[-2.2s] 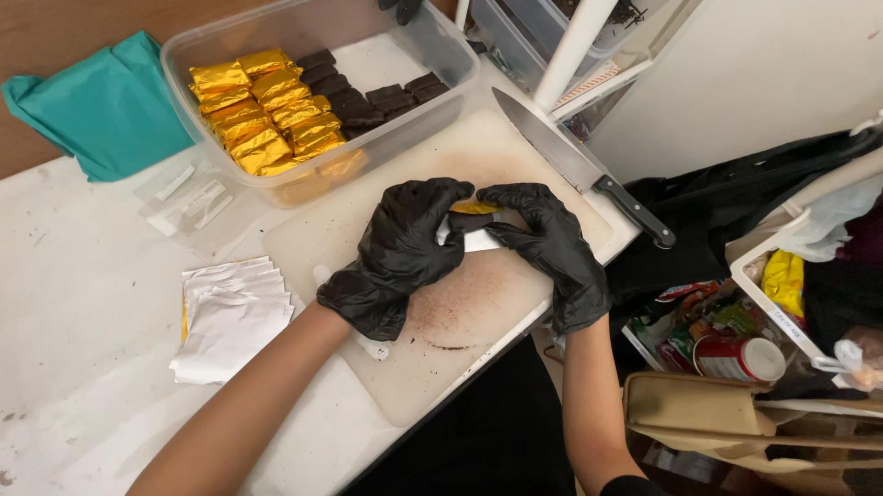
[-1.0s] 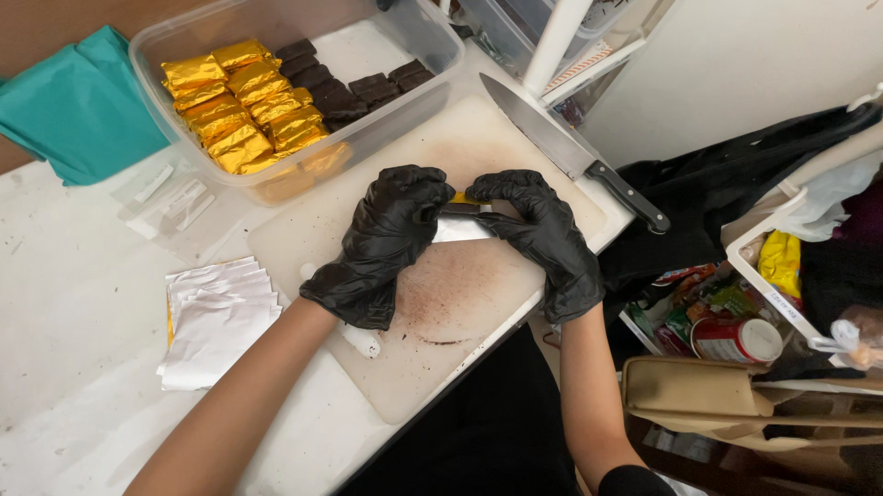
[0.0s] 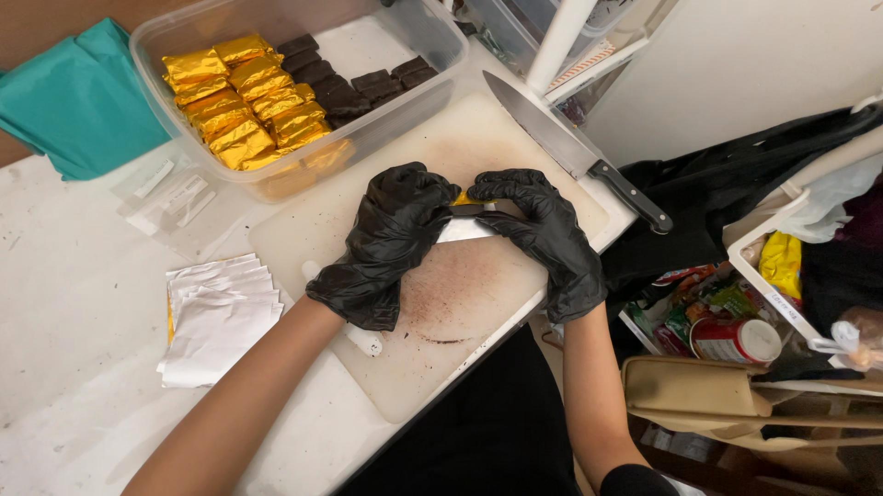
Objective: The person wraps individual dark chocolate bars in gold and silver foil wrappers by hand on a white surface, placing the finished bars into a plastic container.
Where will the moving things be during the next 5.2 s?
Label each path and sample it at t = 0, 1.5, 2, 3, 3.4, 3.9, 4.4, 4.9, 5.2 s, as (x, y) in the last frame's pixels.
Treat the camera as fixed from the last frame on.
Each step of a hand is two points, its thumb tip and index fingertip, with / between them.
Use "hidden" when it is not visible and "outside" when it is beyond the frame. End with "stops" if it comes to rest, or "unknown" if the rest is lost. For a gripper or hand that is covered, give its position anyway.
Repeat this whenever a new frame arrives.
left hand: (464, 218)/(455, 173) (470, 221)/(453, 184) (461, 252)/(470, 192) (459, 247)/(469, 199) (450, 223)/(465, 201) (458, 219)/(462, 199) (443, 193)/(432, 158) (462, 258)/(468, 213) (459, 248)/(469, 197)
right hand: (473, 222)/(481, 184) (488, 233)/(487, 205) (475, 226)/(481, 176) (476, 241)/(475, 198) (484, 225)/(480, 200) (472, 207)/(480, 187) (474, 208)/(483, 185) (480, 207)/(481, 184) (473, 200)/(490, 172)

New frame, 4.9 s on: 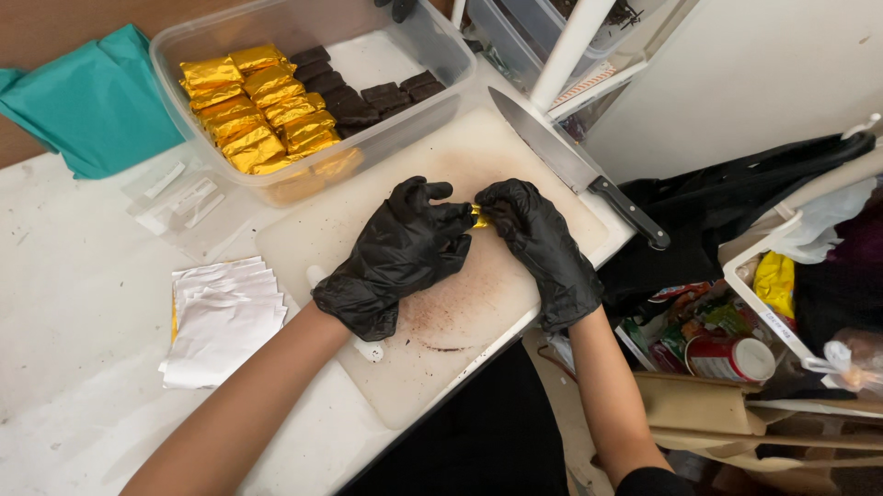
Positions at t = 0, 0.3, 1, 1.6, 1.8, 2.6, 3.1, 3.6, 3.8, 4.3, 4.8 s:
chocolate bar with gold foil wrapper: (476, 216) (477, 214) (464, 214) (459, 214) (459, 211) (461, 209) stops
left hand: (464, 268)/(471, 224) (462, 258)/(472, 208) (455, 235)/(456, 192) (450, 246)/(456, 200) (437, 244)/(448, 193) (456, 249)/(457, 203) (457, 246)/(452, 196) (464, 249)/(457, 193) (464, 259)/(458, 198) (471, 227)/(463, 183) (470, 236)/(464, 189)
right hand: (483, 218)/(484, 195) (477, 210)/(493, 184) (484, 232)/(492, 201) (483, 229)/(486, 209) (480, 236)/(484, 210) (487, 223)/(482, 212) (484, 217)/(493, 217) (482, 226)/(486, 209) (471, 231)/(483, 210) (473, 228)/(495, 211) (475, 231)/(503, 214)

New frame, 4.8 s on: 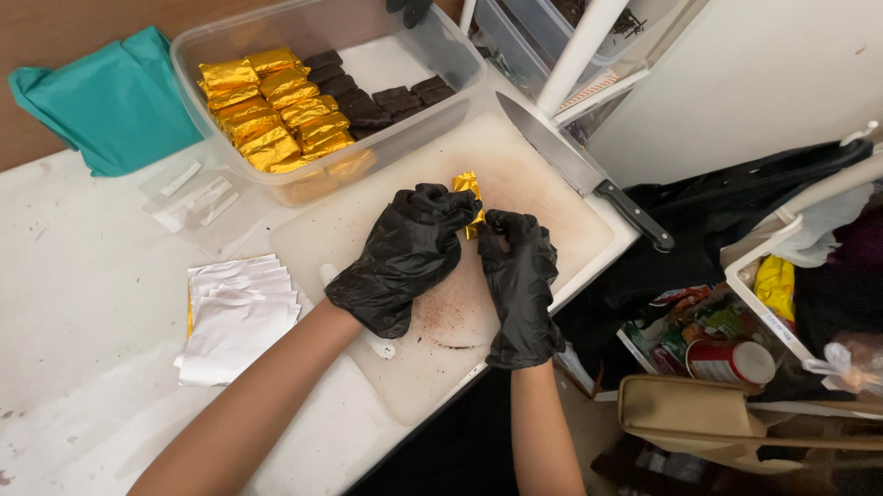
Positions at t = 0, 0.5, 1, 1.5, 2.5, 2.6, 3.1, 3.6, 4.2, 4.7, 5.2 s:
left hand: (476, 236)/(471, 190) (478, 232)/(464, 185) (472, 243)/(470, 200) (473, 244)/(479, 204) (478, 235)/(467, 195) (472, 231)/(463, 192) (481, 242)/(484, 198) (478, 246)/(485, 203) (484, 233)/(460, 191) (480, 224)/(464, 189) (471, 228)/(462, 198)
right hand: (480, 232)/(507, 215) (469, 229)/(484, 220) (483, 239)/(502, 250) (481, 221)/(495, 206) (473, 231)/(490, 225) (464, 233)/(477, 224) (498, 242)/(516, 233) (504, 232)/(512, 217) (480, 223)/(480, 205) (479, 231)/(481, 219) (473, 230)/(479, 210)

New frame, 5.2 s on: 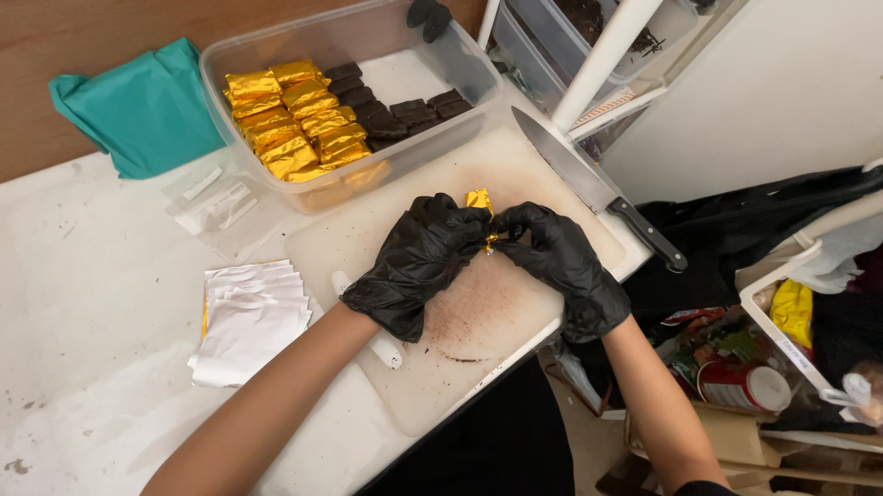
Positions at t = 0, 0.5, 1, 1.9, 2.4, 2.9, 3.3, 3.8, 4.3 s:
chocolate bar with gold foil wrapper: (484, 220) (485, 219) (484, 221) (496, 213) (497, 215) (498, 212) (503, 202) stops
left hand: (487, 242)/(479, 212) (470, 242)/(472, 238) (488, 261)/(492, 202) (487, 237)/(493, 197) (484, 241)/(491, 207) (478, 229)/(492, 204) (489, 236)/(494, 212) (505, 232)/(469, 159) (501, 218)/(483, 169)
right hand: (489, 243)/(496, 224) (502, 263)/(503, 248) (507, 237)/(500, 212) (495, 212)/(502, 196) (514, 229)/(505, 201) (508, 231)/(506, 204) (507, 233)/(511, 208) (489, 236)/(510, 202) (501, 223)/(520, 221)

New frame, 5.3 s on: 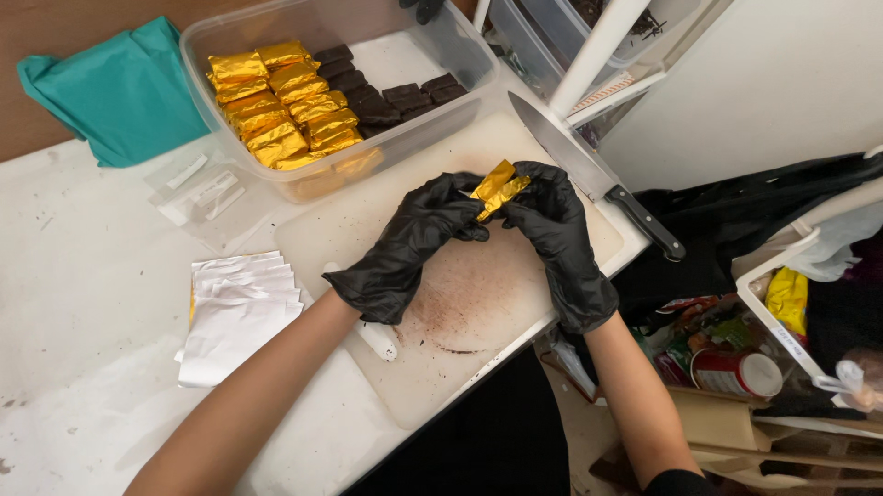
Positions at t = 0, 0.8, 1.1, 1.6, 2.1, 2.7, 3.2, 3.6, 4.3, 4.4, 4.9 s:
chocolate bar with gold foil wrapper: (498, 190) (495, 204) (493, 203) (485, 235) (480, 236) (489, 241) (486, 240) (489, 241) (492, 244) (492, 243) (499, 224)
left hand: (484, 205)/(474, 157) (478, 228)/(492, 178) (474, 222)/(491, 175) (486, 227)/(484, 202) (481, 244)/(490, 217) (488, 271)/(499, 219) (495, 269)/(501, 210) (493, 275)/(502, 231) (495, 226)/(488, 240) (497, 233)/(492, 236) (486, 221)/(484, 195)
right hand: (499, 201)/(506, 189) (508, 218)/(508, 196) (503, 217)/(503, 191) (475, 257)/(498, 232) (475, 270)/(495, 241) (495, 263)/(502, 241) (492, 270)/(500, 242) (490, 263)/(493, 246) (497, 244)/(506, 234) (496, 240)/(507, 231) (506, 228)/(511, 214)

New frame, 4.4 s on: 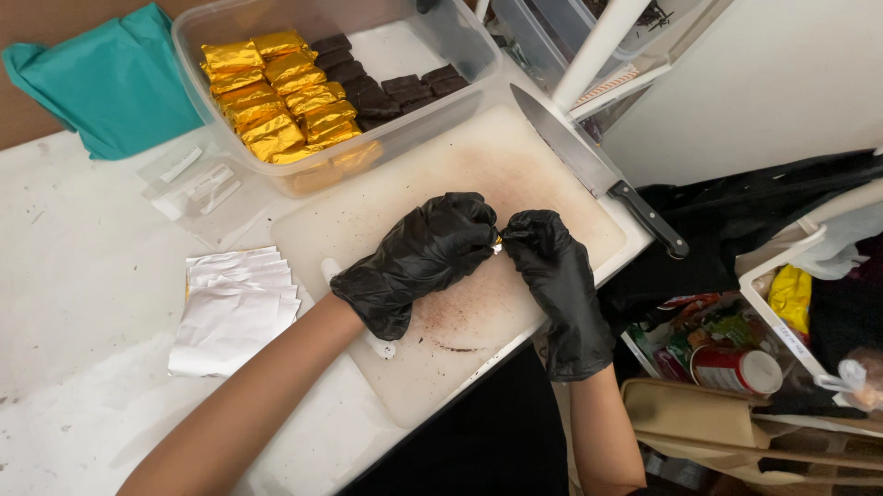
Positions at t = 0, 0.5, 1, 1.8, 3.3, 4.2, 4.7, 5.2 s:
chocolate bar with gold foil wrapper: (495, 240) (502, 221) (489, 226) (505, 230) (501, 213) (507, 209) (540, 195) (509, 222)
left hand: (501, 230)/(495, 233) (489, 217)/(487, 191) (485, 209)/(490, 209) (496, 236)/(502, 226) (501, 235)/(503, 184) (497, 223)/(500, 191) (511, 238)/(502, 159) (503, 220)/(515, 201)
right hand: (499, 237)/(510, 228) (510, 225)/(515, 210) (503, 219)/(509, 206) (513, 213)/(519, 199) (502, 216)/(516, 192) (522, 218)/(523, 200) (533, 205)/(527, 193) (531, 217)/(519, 210)

